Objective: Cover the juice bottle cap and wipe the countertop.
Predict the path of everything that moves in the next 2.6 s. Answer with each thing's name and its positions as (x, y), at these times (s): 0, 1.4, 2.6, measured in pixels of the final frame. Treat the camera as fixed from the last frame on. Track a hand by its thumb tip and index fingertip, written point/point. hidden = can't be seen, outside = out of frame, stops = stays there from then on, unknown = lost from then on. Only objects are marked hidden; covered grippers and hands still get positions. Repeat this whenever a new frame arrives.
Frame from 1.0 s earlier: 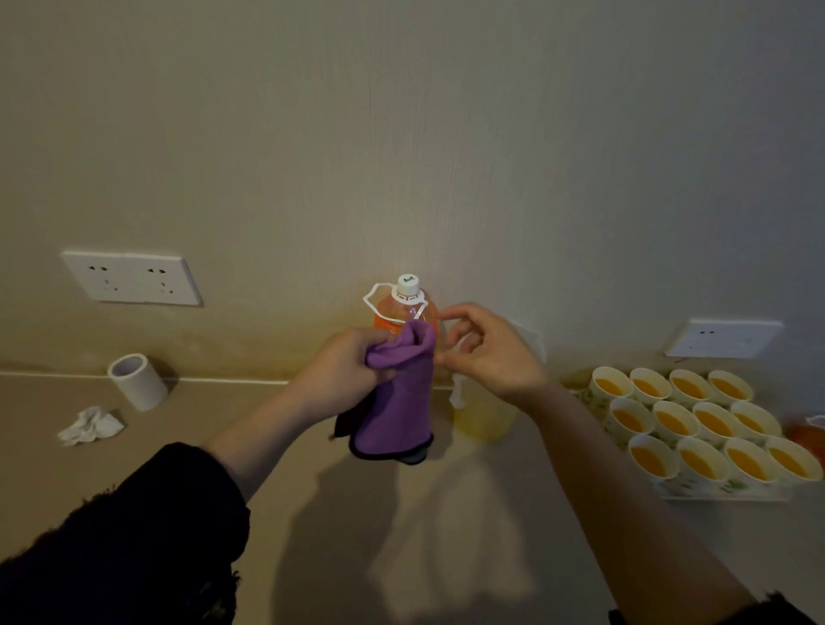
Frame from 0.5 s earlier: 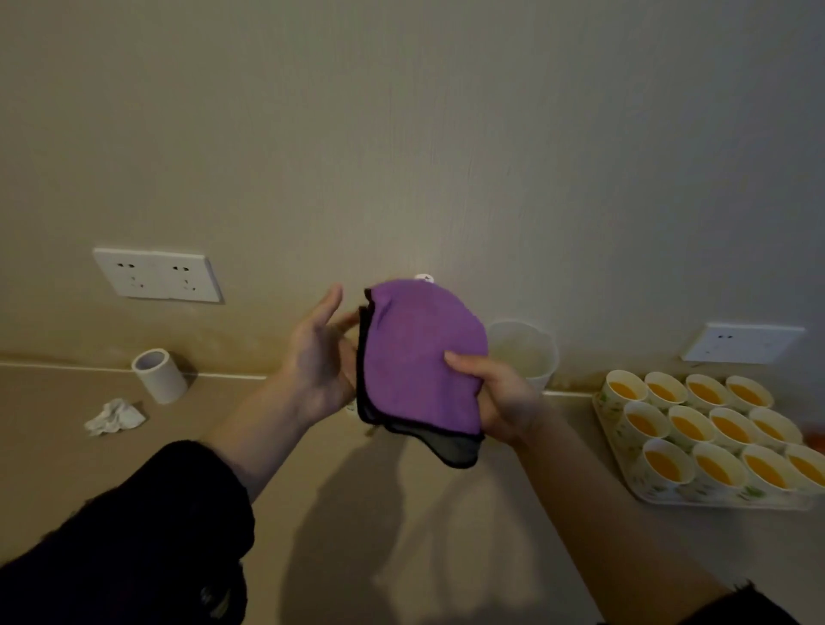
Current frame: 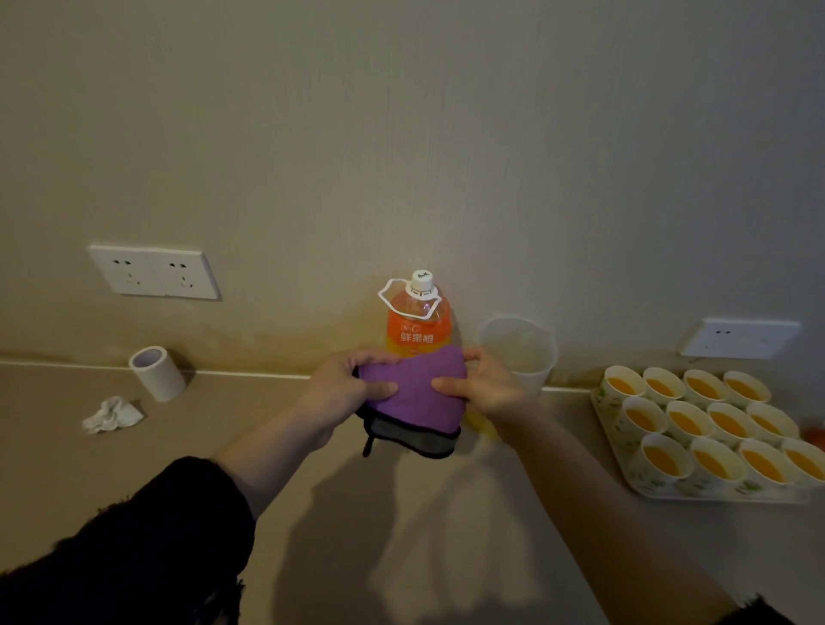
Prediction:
purple cloth with black trim: (412, 399) (308, 446) (302, 388)
left hand: (399, 387)/(402, 356) (250, 395)/(256, 392) (202, 386)/(223, 394)
right hand: (427, 387)/(439, 360) (317, 441)/(304, 429) (299, 412)/(296, 400)

